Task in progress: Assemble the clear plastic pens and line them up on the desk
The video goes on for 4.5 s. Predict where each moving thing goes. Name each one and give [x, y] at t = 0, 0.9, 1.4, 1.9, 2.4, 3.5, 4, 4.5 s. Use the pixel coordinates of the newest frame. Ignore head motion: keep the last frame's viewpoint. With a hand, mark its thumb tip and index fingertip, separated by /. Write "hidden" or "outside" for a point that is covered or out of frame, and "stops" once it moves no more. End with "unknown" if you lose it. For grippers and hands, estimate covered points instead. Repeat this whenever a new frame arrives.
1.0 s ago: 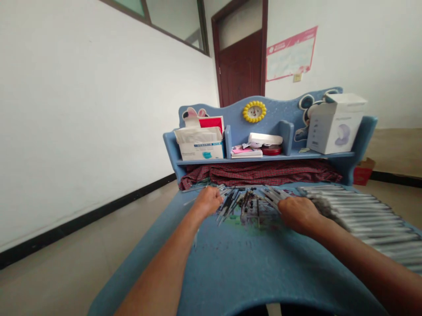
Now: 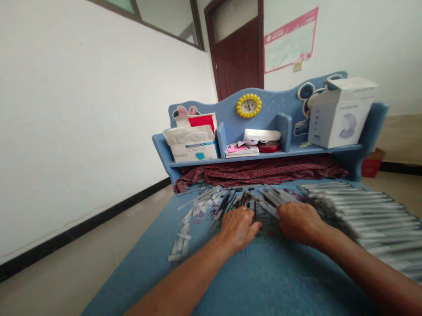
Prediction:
clear plastic pen barrel: [277, 209] [290, 177] [283, 184] [267, 196] [267, 199] [260, 213] stops
left hand: [260, 225]/[253, 225] [252, 225]/[253, 231] [256, 223]/[255, 228] [259, 211]/[255, 213] [257, 216]/[256, 210] [247, 205]/[248, 211] [205, 215]/[204, 220] [201, 214]/[208, 212]
right hand: [283, 219]/[280, 218] [283, 182]/[284, 187] [279, 187]/[281, 192] [263, 202]/[265, 207] [261, 204]/[263, 212] [261, 221]/[257, 221] [261, 221]/[257, 216] unknown

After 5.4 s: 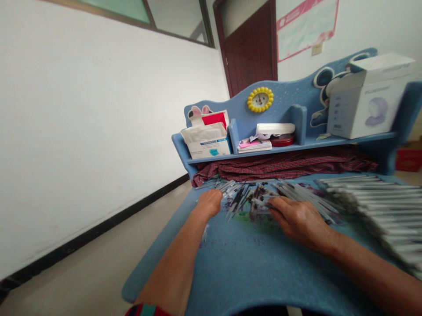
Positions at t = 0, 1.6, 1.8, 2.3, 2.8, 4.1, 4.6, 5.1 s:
small pen tip: hidden [246, 195] [250, 194] [253, 196] [253, 196] [254, 197] stops
left hand: [215, 203]/[220, 203] [246, 195]/[245, 191] [250, 194]/[247, 190] [253, 196]/[251, 192] [253, 196]/[251, 192] [257, 198]/[252, 195] stops

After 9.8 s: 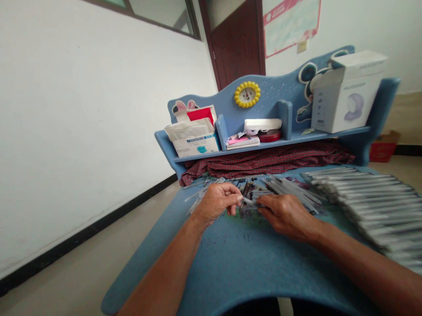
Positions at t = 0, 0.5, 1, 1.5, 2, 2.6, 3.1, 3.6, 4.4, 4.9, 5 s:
small pen tip: [242, 198] [242, 198] [242, 198] [242, 196] [243, 192] [248, 189] [245, 192] stops
bunch of clear pen caps: hidden hidden hidden hidden hidden [189, 234] [189, 234] [201, 220] [217, 201] hidden hidden
left hand: [244, 197]/[242, 200] [245, 197]/[241, 201] [245, 196]/[242, 201] [245, 195]/[240, 201] [238, 194]/[234, 201] [211, 210]/[211, 212] [195, 214]/[196, 216] unknown

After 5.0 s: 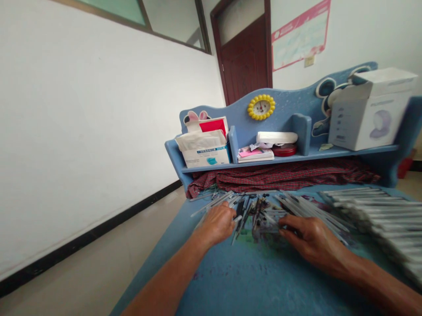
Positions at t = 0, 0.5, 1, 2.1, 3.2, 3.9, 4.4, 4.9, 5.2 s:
clear plastic pen barrel: [278, 224] [283, 211] [286, 208] [291, 217] [289, 217] stops
small pen tip: [264, 213] [272, 195] [277, 191] hidden hidden hidden hidden hidden hidden
clear pen cap: hidden hidden hidden [256, 223] [259, 224] [262, 227] stops
left hand: [234, 224]/[235, 225] [234, 222]/[235, 225] [240, 220]/[242, 219] [258, 220]/[250, 217] [260, 222]/[258, 222] [262, 222]/[258, 231] [262, 223]/[257, 229] stops
right hand: [283, 232]/[279, 236] [284, 219]/[281, 222] [285, 213]/[285, 219] [292, 215]/[291, 214] [287, 219]/[284, 215] [287, 220]/[286, 216] [286, 217]/[284, 219] [282, 217]/[280, 217] [281, 217]/[279, 217]

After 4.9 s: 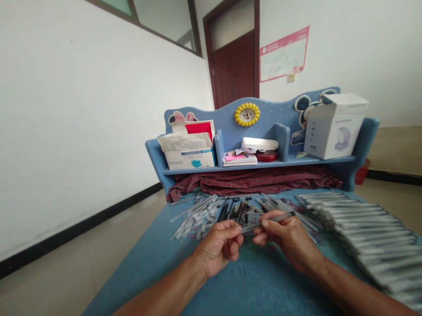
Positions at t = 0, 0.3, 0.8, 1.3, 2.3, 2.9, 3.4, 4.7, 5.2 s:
clear plastic pen barrel: [267, 223] [267, 222] [265, 219] [269, 221] [295, 200] outside outside [415, 276] hidden
clear pen cap: [244, 230] [244, 230] [243, 227] [249, 231] [271, 216] hidden hidden hidden hidden
left hand: [243, 228]/[237, 231] [244, 228]/[238, 231] [239, 219]/[238, 231] [213, 212]/[212, 216] [215, 224]/[214, 225] [216, 222]/[212, 225] [216, 223]/[213, 226] [216, 227]/[214, 228] [215, 233]/[214, 230]
right hand: [262, 221]/[261, 221] [261, 221]/[260, 222] [269, 210]/[267, 215] [270, 209]/[269, 216] [299, 192]/[297, 197] outside [413, 244]/outside [401, 272]/outside [287, 253]/[297, 264]

